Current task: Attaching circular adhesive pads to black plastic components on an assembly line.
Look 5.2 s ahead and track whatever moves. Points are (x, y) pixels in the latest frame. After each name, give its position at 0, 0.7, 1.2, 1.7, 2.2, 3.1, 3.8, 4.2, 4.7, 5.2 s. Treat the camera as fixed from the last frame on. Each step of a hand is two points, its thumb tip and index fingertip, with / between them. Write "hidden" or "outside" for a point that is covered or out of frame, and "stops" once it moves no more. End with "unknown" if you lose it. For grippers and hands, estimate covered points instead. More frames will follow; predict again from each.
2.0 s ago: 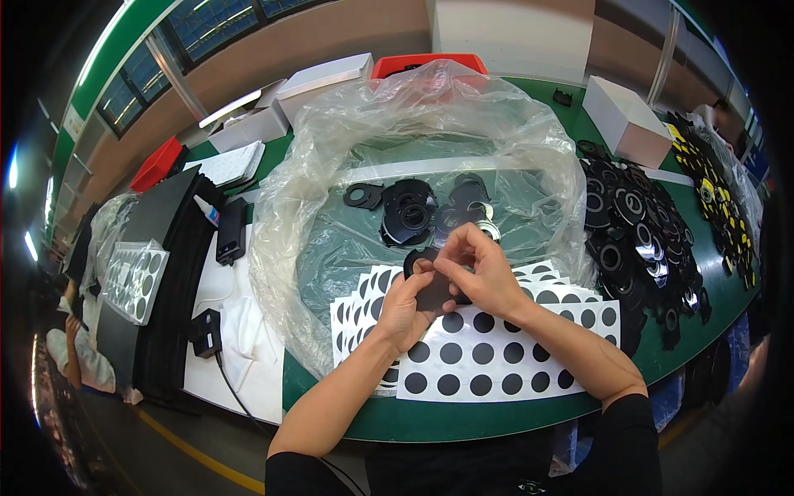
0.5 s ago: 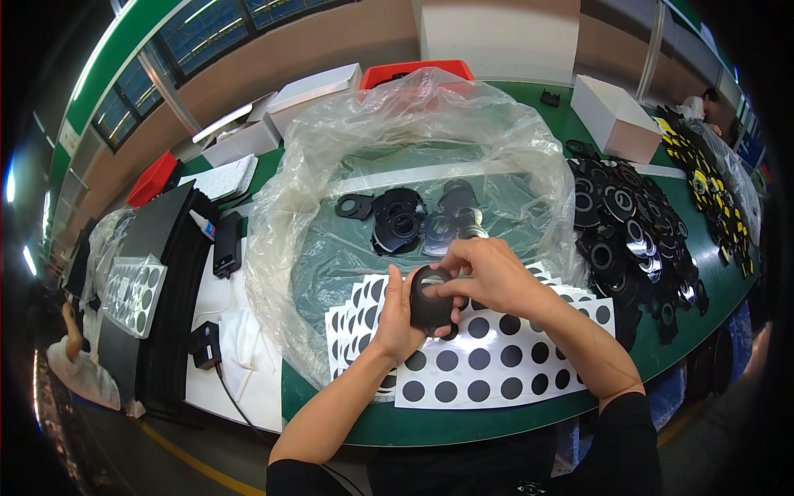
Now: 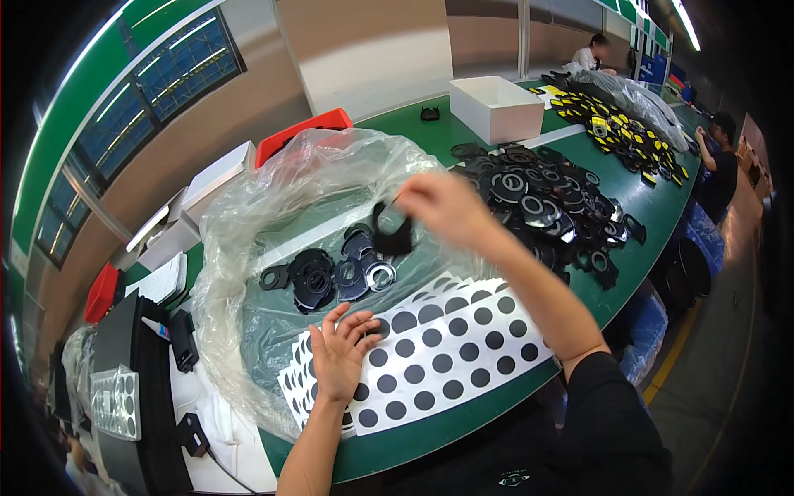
white sheet with small black dots: (447, 360) (455, 366) (655, 376) (591, 443) (595, 459) hidden hidden hidden hidden hidden
white sheet of large black adhesive circles: hidden (384, 327) (440, 343) (425, 346) (401, 368) (401, 368) (384, 367) stops
left hand: (308, 322)/(350, 304) (280, 313)/(305, 303) (370, 338)/(349, 316) (332, 349)/(316, 336) (366, 271)/(345, 272) (384, 285)/(423, 278) (377, 292)/(415, 277) (380, 290)/(421, 292) stops
right hand: (404, 202)/(405, 201) (529, 406)/(524, 366) (657, 407)/(661, 403) (614, 464)/(623, 461) (618, 328)/(620, 322) (462, 311)/(463, 291) (464, 341)/(472, 330) (432, 284)/(429, 283) (423, 287)/(421, 290) (422, 289)/(421, 291)

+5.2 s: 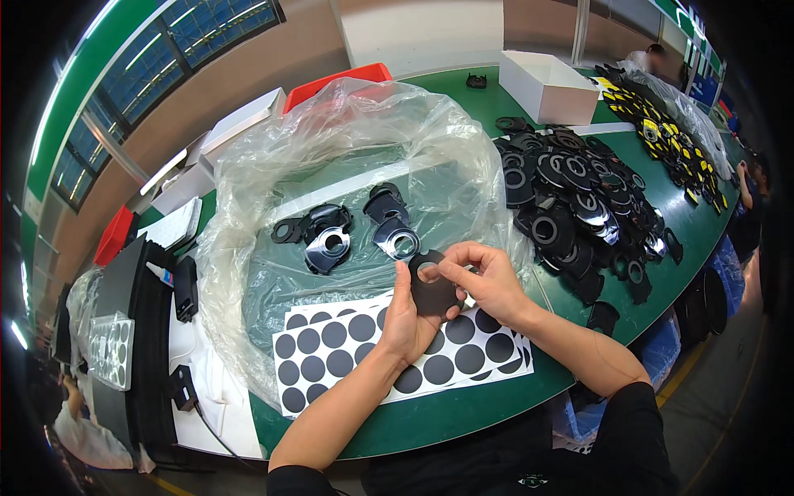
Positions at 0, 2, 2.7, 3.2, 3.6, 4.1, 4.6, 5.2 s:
black plastic component with round hole: hidden hidden hidden (412, 252) (424, 284) (422, 280) (433, 288) (433, 288)
left hand: (399, 261)/(446, 270) (363, 222)/(340, 225) (384, 196)/(362, 180) (374, 239)/(416, 232) (427, 283)/(428, 258) (378, 263)/(432, 253) (397, 263)/(447, 276) (396, 265)/(451, 276)
right hand: (444, 266)/(442, 268) (565, 173)/(569, 158) (495, 319)/(491, 307) (479, 319)/(478, 297) (475, 320)/(479, 301) (511, 348)/(515, 336) (445, 270)/(445, 275) (445, 272)/(446, 275)

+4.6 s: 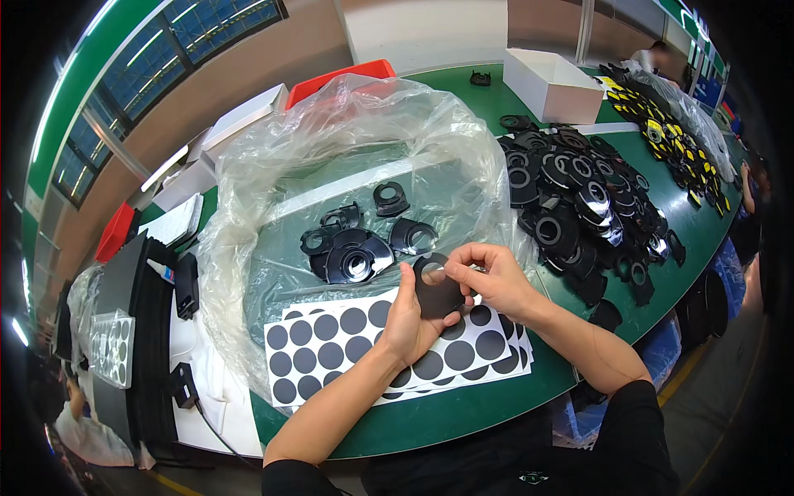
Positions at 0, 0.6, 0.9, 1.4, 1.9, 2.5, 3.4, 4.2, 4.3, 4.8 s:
black plastic component with round hole: hidden hidden hidden hidden hidden hidden (349, 256) (425, 274) (423, 276) (438, 285)
left hand: (400, 261)/(451, 275) (400, 263)/(454, 275) (430, 270)/(457, 277) (432, 280)/(444, 276) (448, 285)/(462, 283) (471, 310)/(473, 294) (349, 286)/(350, 243) (399, 254)/(425, 263) (386, 260)/(422, 269) (398, 261)/(454, 268)
right hand: (449, 269)/(448, 274) (449, 271)/(449, 274) (449, 271)/(448, 275) (449, 281)/(447, 254) (459, 267)/(449, 268) (453, 273)/(472, 265) (545, 196)/(544, 182) (466, 347)/(457, 319) (463, 345)/(457, 322) (457, 270)/(464, 255)

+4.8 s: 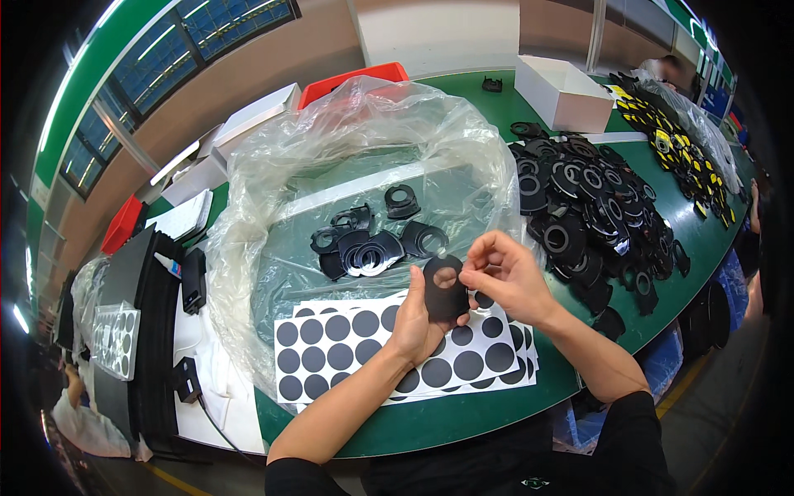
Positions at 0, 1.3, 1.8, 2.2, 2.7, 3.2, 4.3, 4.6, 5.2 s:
black plastic component with round hole: (445, 289) (439, 291) (451, 297) (455, 294) (579, 177) hidden hidden hidden hidden
black plastic component with round hole: hidden hidden hidden hidden hidden (368, 255) (445, 280) (442, 288) (445, 292)
left hand: (406, 264)/(461, 272) (443, 280)/(451, 277) (457, 288)/(468, 281) (481, 316)/(471, 288) (431, 270)/(423, 238) (379, 264)/(363, 253) (411, 262)/(454, 260) (407, 266)/(455, 268) (412, 266)/(454, 277)
right hand: (465, 275)/(471, 260) (456, 290)/(455, 271) (464, 275)/(461, 270) (460, 290)/(477, 274) (610, 165)/(607, 160) (498, 365)/(494, 340) (499, 374)/(505, 369) (479, 299)/(477, 294) (457, 273)/(455, 277)

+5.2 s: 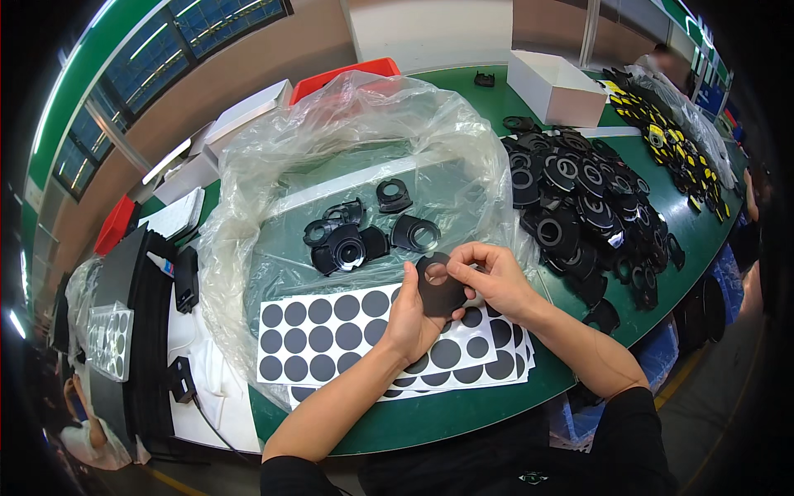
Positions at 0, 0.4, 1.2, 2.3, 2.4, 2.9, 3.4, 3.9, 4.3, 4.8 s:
white sheet of large black adhesive circles: (377, 332) (377, 332) (377, 332) (377, 332) (377, 332) (377, 332) (392, 345) stops
black plastic component with round hole: (439, 285) (440, 285) (437, 286) (461, 268) (562, 176) hidden hidden hidden hidden hidden
black plastic component with round hole: hidden hidden hidden hidden hidden (348, 245) (406, 263) (409, 265) (405, 265) (424, 274)
left hand: (405, 260)/(448, 270) (413, 260)/(450, 271) (436, 280)/(448, 268) (465, 304)/(457, 265) (415, 258)/(405, 230) (364, 265)/(351, 263) (398, 237)/(408, 243) (404, 254)/(411, 245) (370, 256)/(406, 247) (390, 255)/(438, 253)
right hand: (451, 266)/(449, 270) (451, 268)/(449, 271) (460, 260)/(458, 241) (479, 237)/(477, 235) (585, 161)/(582, 159) (472, 298)/(472, 290) (453, 307)/(456, 284) (454, 309)/(457, 286) (455, 333)/(451, 329) (445, 256)/(444, 238)

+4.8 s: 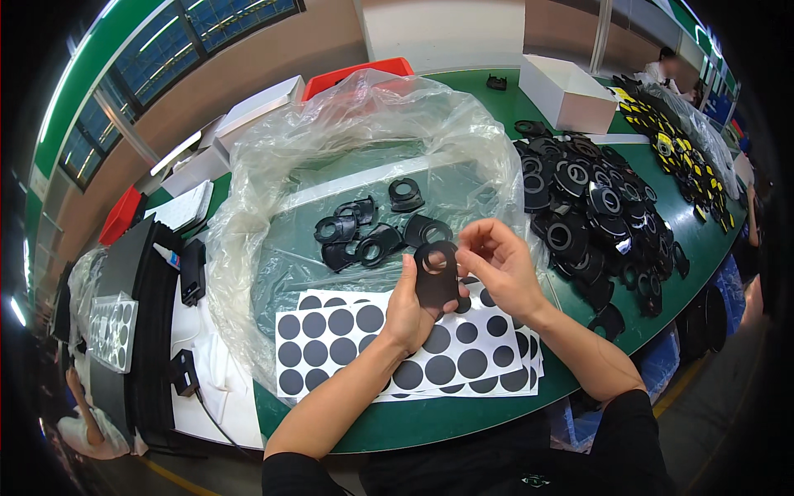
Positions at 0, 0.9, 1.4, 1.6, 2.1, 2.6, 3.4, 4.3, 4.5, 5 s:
black plastic component with round hole: (377, 246) (377, 246) (377, 246) (377, 246) (377, 246) (377, 246) (376, 241) (431, 277) (436, 273) (441, 285)
left hand: (403, 254)/(450, 254) (403, 256)/(444, 260) (433, 268)/(438, 264) (434, 268)/(441, 263) (460, 283)/(463, 269) (470, 295)/(465, 261) (377, 247)/(357, 236) (394, 256)/(434, 262) (398, 252)/(440, 258) (403, 255)/(453, 269)
right hand: (457, 257)/(457, 239) (448, 262)/(455, 254) (448, 267)/(454, 257) (454, 267)/(452, 254) (454, 253)/(459, 249) (467, 256)/(469, 251) (478, 371)/(478, 352) (468, 373)/(470, 368) (476, 400)/(473, 394) (455, 269)/(460, 255)

